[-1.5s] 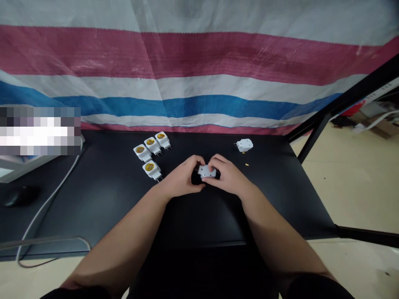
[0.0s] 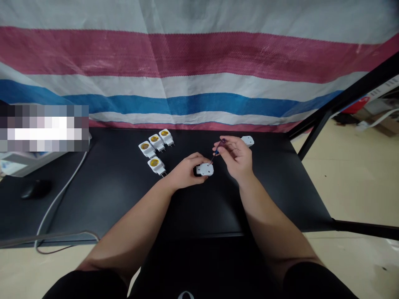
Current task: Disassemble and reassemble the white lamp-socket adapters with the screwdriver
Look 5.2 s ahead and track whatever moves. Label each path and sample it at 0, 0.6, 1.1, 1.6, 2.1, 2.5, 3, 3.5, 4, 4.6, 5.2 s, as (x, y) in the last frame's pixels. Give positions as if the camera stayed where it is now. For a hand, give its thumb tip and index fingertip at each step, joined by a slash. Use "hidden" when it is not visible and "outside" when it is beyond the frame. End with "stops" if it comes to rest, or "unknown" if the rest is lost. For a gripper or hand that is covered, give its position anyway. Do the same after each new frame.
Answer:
small screwdriver: (215, 154) (213, 157) (217, 160) (221, 160) (219, 161) (221, 158) (221, 157) (221, 158) (220, 158) (218, 159) (217, 161)
right hand: (218, 149)/(220, 139) (212, 157)/(215, 146) (215, 157)/(220, 150) (219, 152)/(233, 150) (215, 159)/(223, 152) (218, 154)/(229, 150) (219, 153)/(227, 148) (218, 155)/(227, 151) (227, 151)/(215, 145) (224, 155)/(222, 154) (227, 149)/(219, 160)

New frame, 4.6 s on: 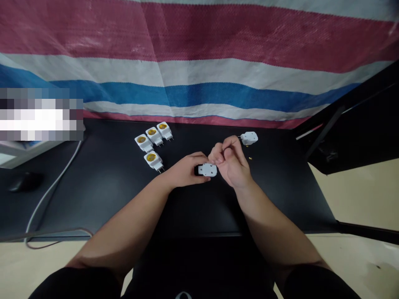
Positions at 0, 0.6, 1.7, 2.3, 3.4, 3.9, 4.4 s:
white lamp-socket adapter body: (208, 170) (208, 171) (208, 170) (202, 164) (200, 161) (199, 160) (200, 157)
white adapter back cover: (209, 169) (209, 171) (209, 169) (204, 162) (214, 147) stops
small screwdriver: (220, 156) (218, 158) (225, 157) (223, 164) (221, 172) stops
left hand: (209, 180)/(216, 169) (210, 180)/(215, 170) (209, 180)/(217, 167) (202, 170)/(211, 157) (201, 169)/(204, 151) (204, 165)/(201, 152) (204, 163)/(202, 154)
right hand: (226, 151)/(224, 150) (230, 144)/(220, 156) (250, 136)/(233, 152) (213, 152)/(209, 148) (215, 153)/(217, 148) (208, 164)/(206, 160) (208, 162)/(207, 159)

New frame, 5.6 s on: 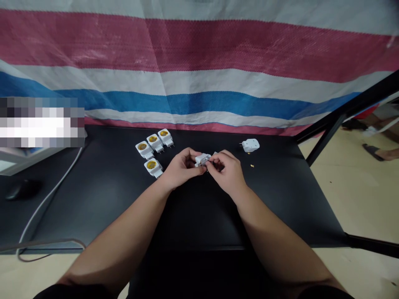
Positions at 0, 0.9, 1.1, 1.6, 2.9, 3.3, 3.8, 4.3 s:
small brass contact piece: (252, 165) (252, 165) (252, 165) (252, 165) (251, 167) (217, 161) (208, 164) (209, 164)
left hand: (207, 171)/(201, 158) (203, 164)/(196, 155) (202, 164)/(196, 155) (204, 165)/(197, 156) (204, 165)/(198, 157) (205, 165)/(199, 157) (206, 166)/(199, 158) (207, 172)/(202, 161)
right hand: (209, 162)/(209, 165) (220, 171)/(217, 171) (220, 171)/(216, 170) (259, 170)/(258, 168) (250, 170)/(251, 172) (221, 164)/(217, 164) (208, 167)/(210, 166) (209, 168)/(213, 165)

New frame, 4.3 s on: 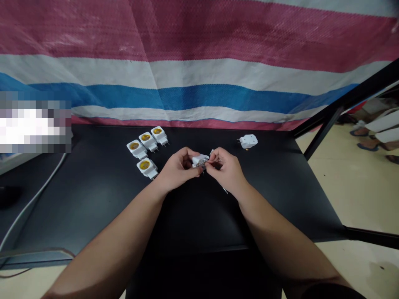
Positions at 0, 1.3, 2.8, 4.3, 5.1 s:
left hand: (204, 170)/(199, 159) (195, 161)/(191, 151) (203, 166)/(201, 158) (203, 168)/(199, 159) (196, 168)/(196, 159)
right hand: (206, 166)/(211, 163) (216, 168)/(214, 167) (205, 164)/(213, 162) (206, 162)/(211, 157) (223, 163)/(214, 157)

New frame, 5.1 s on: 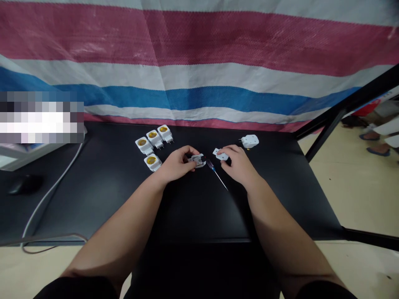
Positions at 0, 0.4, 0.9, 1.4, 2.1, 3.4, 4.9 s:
white lamp-socket adapter body: (197, 160) (199, 162) (199, 164) (199, 163) (197, 158) (186, 152) (186, 157)
white adapter back cover: (221, 154) (207, 156) (200, 162) (200, 161) (198, 156) (188, 151) (190, 157)
small screwdriver: (216, 173) (216, 173) (216, 173) (216, 173) (216, 173) (217, 147) (214, 155)
left hand: (199, 165)/(199, 157) (203, 171)/(200, 157) (202, 170)/(201, 159) (204, 172)/(202, 156) (201, 158)/(201, 151) (189, 143)/(192, 142) (199, 157)/(191, 150)
right hand: (224, 161)/(217, 156) (213, 164)/(210, 159) (206, 168)/(201, 166) (204, 167)/(203, 168) (214, 166)/(209, 160) (224, 148)/(225, 146) (217, 158)/(219, 155)

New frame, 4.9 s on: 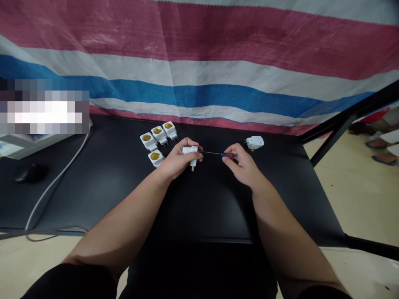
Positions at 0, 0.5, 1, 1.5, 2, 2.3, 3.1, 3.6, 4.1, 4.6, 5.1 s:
left hand: (204, 155)/(196, 148) (204, 154)/(196, 149) (205, 157)/(198, 151) (204, 154)/(197, 149) (203, 152)/(196, 148) (205, 155)/(198, 150) (202, 152)/(195, 148) (204, 156)/(197, 150) (204, 150)/(195, 147) (200, 140)/(196, 144) (200, 142)/(198, 146)
right hand: (221, 157)/(224, 155) (221, 155)/(223, 159) (226, 149)/(226, 163) (223, 152)/(227, 162) (219, 159)/(220, 159) (225, 150)/(228, 164) (219, 158)/(223, 160) (222, 153)/(225, 164) (221, 156)/(221, 155) (225, 154)/(225, 152) (224, 155)/(224, 153)

